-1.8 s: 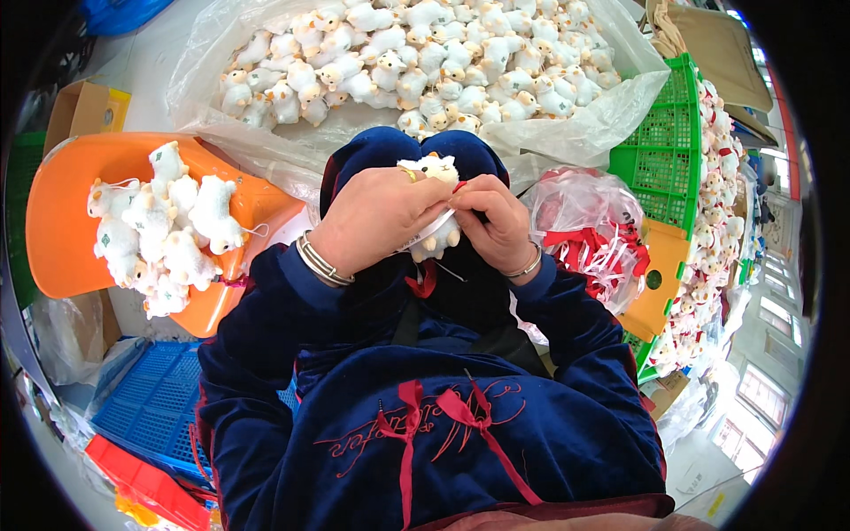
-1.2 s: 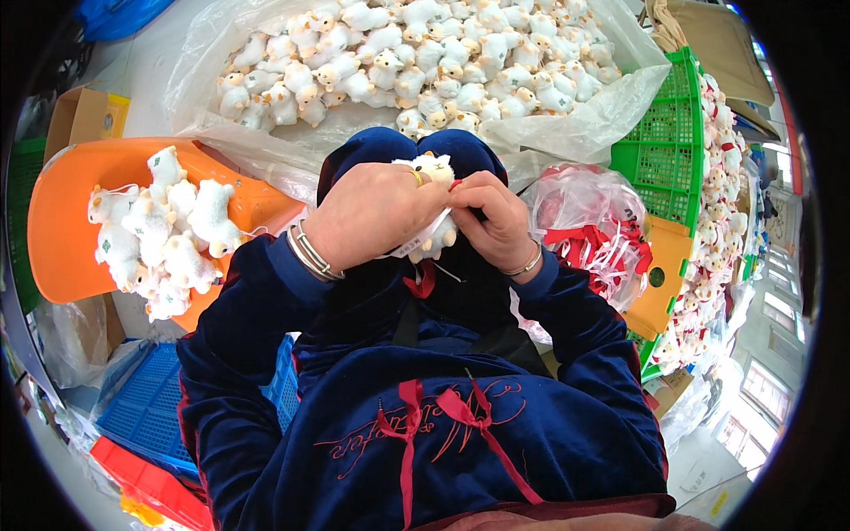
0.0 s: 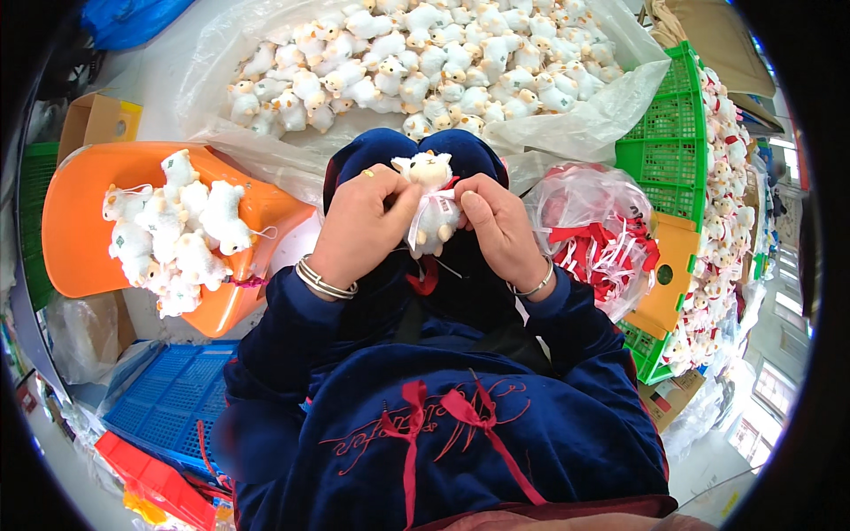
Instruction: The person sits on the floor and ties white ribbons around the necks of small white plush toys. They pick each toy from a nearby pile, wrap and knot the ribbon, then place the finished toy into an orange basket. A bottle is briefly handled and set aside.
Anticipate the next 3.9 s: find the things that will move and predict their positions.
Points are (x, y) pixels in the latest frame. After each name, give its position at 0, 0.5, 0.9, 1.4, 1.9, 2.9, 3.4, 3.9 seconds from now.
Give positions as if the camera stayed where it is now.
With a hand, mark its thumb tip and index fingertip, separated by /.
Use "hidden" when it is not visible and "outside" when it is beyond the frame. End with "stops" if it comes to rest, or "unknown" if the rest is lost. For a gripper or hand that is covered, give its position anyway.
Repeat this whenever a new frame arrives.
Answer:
red scarf with white ribbon ties: (440, 195) (439, 199) (446, 197) (444, 194) (452, 195) (429, 209) (433, 211) (453, 211)
left hand: (417, 197)/(406, 201) (426, 210)/(418, 201) (426, 206)/(424, 197) (425, 208)/(422, 200) (425, 210)/(425, 201) (411, 206)/(410, 201) (419, 211)/(408, 214) (433, 215)/(425, 219)
right hand: (465, 194)/(452, 200) (444, 214)/(451, 213) (451, 209)/(453, 209) (468, 200)/(466, 192) (491, 193)/(495, 176) (445, 232)/(439, 222) (434, 240)/(430, 229) (507, 199)/(500, 204)

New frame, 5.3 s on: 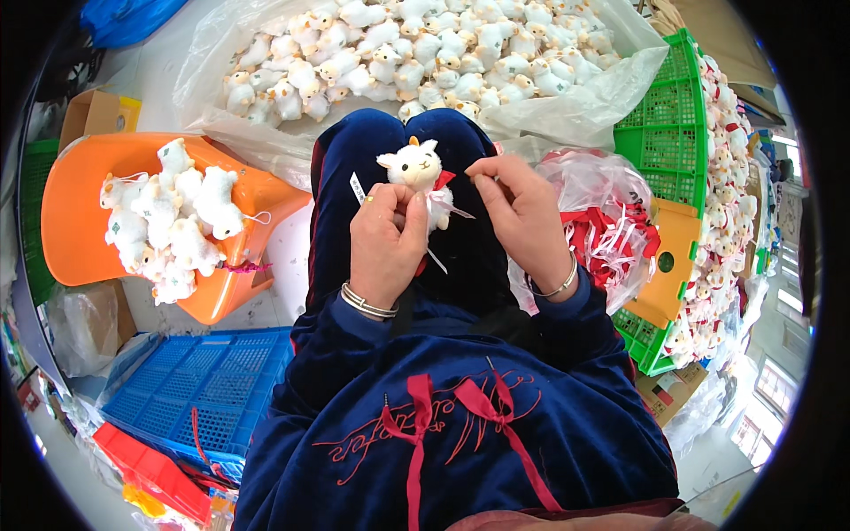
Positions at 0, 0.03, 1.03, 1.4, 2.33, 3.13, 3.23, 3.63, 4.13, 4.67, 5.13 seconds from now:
red scarf with white ribbon ties: (438, 191) (438, 191) (433, 190) (429, 194) (429, 188) (429, 188) (428, 188) (425, 186) (424, 187) (411, 191) (410, 200)
left hand: (418, 199)/(413, 205) (418, 199)/(413, 205) (413, 199)/(414, 207) (425, 211)/(407, 205) (418, 196)/(412, 202) (416, 201)/(411, 204) (419, 206)/(413, 209) (421, 215)/(412, 209) (418, 222)/(421, 213) (376, 182)/(382, 207) (416, 210)/(393, 214)
right hand: (472, 184)/(472, 178) (469, 187)/(466, 183) (445, 182)/(444, 199) (445, 185)/(447, 193) (445, 193)/(439, 177) (446, 178)/(444, 187) (447, 180)/(448, 188) (448, 176)/(448, 184) (441, 170)/(442, 182) (432, 172)/(433, 187) (425, 187)/(425, 195)

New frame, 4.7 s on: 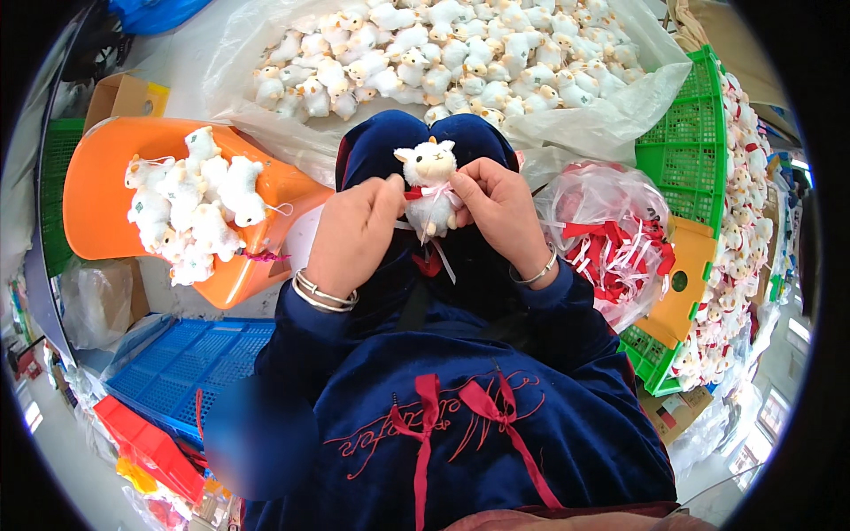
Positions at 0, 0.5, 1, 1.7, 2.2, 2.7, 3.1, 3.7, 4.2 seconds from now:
small white plush toy: (430, 189) (427, 189) (429, 189) (431, 188) (431, 185) (434, 188) (437, 185) (424, 184) (612, 182)
red scarf with white ribbon ties: (430, 192) (430, 201) (431, 198) (438, 196) (435, 194) (442, 198) (445, 197) (425, 187) (617, 180)
left hand: (397, 181)/(401, 206) (434, 212)/(412, 214) (425, 201)/(419, 212) (424, 193)/(426, 210) (426, 195)/(430, 214) (430, 199)/(432, 216) (445, 200)/(434, 213) (438, 227)/(406, 183) (402, 208)/(399, 162)
right hand: (452, 175)/(453, 190) (444, 190)/(444, 197) (446, 189)/(442, 197) (449, 186)/(447, 199) (445, 185)/(450, 201) (457, 180)/(453, 201) (458, 178)/(457, 202) (432, 214)/(447, 182) (603, 188)/(609, 157)

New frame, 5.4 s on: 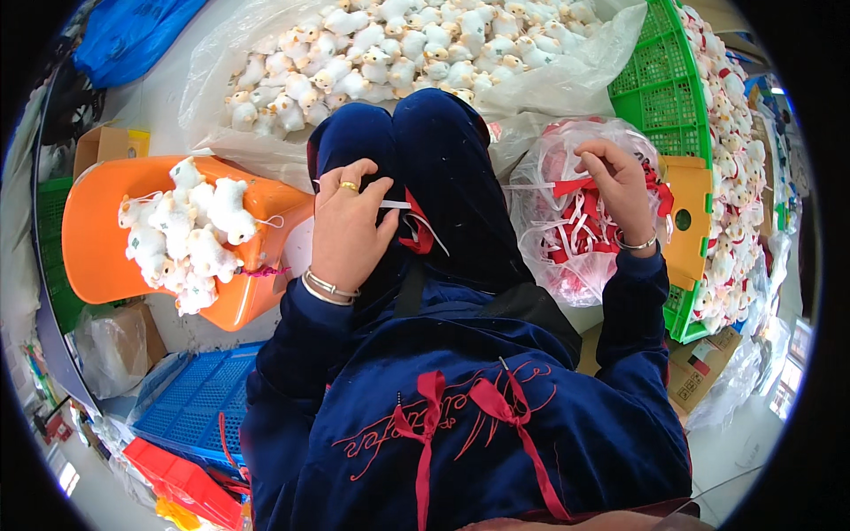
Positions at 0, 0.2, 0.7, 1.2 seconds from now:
red scarf with white ribbon ties: (417, 228) (419, 216) (410, 187) (377, 168)
left hand: (386, 205)/(387, 191) (382, 204)/(381, 200) (362, 191)/(371, 191) (336, 191)/(334, 189)
right hand: (585, 158)/(578, 154) (609, 170)/(602, 169) (416, 218)/(400, 182) (381, 191)/(375, 187)

